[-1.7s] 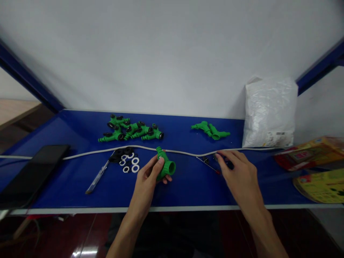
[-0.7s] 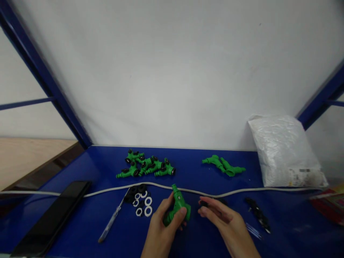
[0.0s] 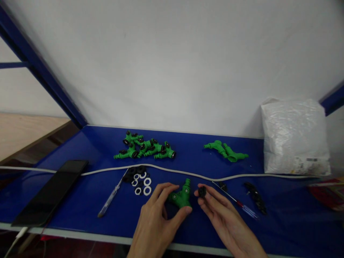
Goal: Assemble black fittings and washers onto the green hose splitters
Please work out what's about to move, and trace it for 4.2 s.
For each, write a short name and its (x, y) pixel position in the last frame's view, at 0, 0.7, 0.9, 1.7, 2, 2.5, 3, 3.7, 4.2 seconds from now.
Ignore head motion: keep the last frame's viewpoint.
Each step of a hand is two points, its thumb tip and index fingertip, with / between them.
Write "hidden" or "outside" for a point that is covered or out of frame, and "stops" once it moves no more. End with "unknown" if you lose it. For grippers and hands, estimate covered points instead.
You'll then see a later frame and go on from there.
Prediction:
green Y-shaped hose splitter: (182, 196) (181, 201) (181, 202) (179, 204) (178, 204) (176, 202) (179, 199) (179, 203) (181, 202)
black valve knob: (202, 191) (201, 193) (199, 196) (184, 191) (184, 192) (186, 195) (183, 192) (185, 196) (187, 195)
red and blue handled screwdriver: (239, 204) (239, 204) (239, 204) (239, 204) (239, 204) (239, 204) (239, 204) (212, 196) (212, 191)
left hand: (187, 205)/(180, 190) (185, 212)/(183, 195) (184, 212)/(183, 195) (185, 214)/(181, 192) (182, 214)/(180, 191) (179, 213)/(180, 189) (186, 214)/(181, 193) (182, 213)/(176, 187) (176, 216)/(166, 186)
right hand: (206, 195)/(202, 187) (206, 190)/(200, 188) (202, 191)/(196, 190) (182, 194)/(185, 199) (182, 191)/(186, 201) (182, 191)/(184, 198) (237, 206)/(239, 196) (216, 198)/(211, 198) (217, 195)/(210, 189)

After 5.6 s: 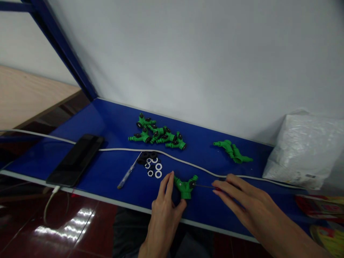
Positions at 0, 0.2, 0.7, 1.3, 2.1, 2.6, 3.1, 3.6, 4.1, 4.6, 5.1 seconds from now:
left hand: (176, 199)/(173, 173) (176, 199)/(172, 173) (175, 198)/(172, 172) (174, 191)/(175, 169) (177, 190)/(176, 168) stops
right hand: (227, 199)/(213, 191) (221, 197)/(207, 190) (222, 202)/(206, 189) (218, 193)/(195, 174) (215, 186)/(197, 175) unknown

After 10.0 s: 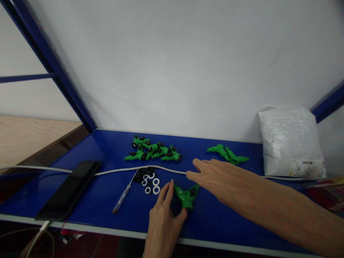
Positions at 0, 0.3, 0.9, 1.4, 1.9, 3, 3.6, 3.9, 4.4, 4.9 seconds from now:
black valve knob: hidden hidden (227, 188) (222, 194) (214, 205) (179, 190) stops
red and blue handled screwdriver: hidden (214, 179) (235, 203) (227, 207) (227, 207) (227, 207) (227, 207) (227, 207) (244, 196) (201, 182)
right hand: (220, 189)/(189, 183) (211, 180)/(211, 181) (235, 194)/(232, 186) (222, 186)/(219, 183) (213, 213)/(220, 196) (180, 188)/(176, 191) (180, 192)/(175, 187) (219, 197)/(213, 184) (239, 193)/(238, 192) (198, 177)/(196, 181)

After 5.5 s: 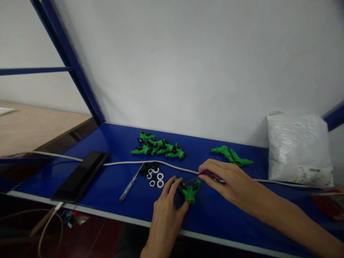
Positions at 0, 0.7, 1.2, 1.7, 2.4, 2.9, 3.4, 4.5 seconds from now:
red and blue handled screwdriver: (204, 175) (191, 173) (192, 170) hidden hidden hidden hidden hidden
left hand: (183, 199)/(182, 179) (183, 198)/(181, 180) (183, 199)/(176, 175) stops
right hand: (202, 175)/(198, 178) (200, 175)/(187, 176) (190, 174)/(190, 175) (191, 175)/(188, 173) (196, 178)/(184, 175) (197, 179)/(187, 175) (194, 177)/(186, 174) (196, 180)/(183, 176)

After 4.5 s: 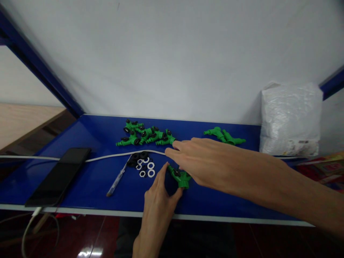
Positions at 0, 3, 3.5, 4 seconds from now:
right hand: (184, 168)/(171, 165) (182, 169)/(177, 170) (193, 180)/(171, 173) (190, 176)/(164, 166)

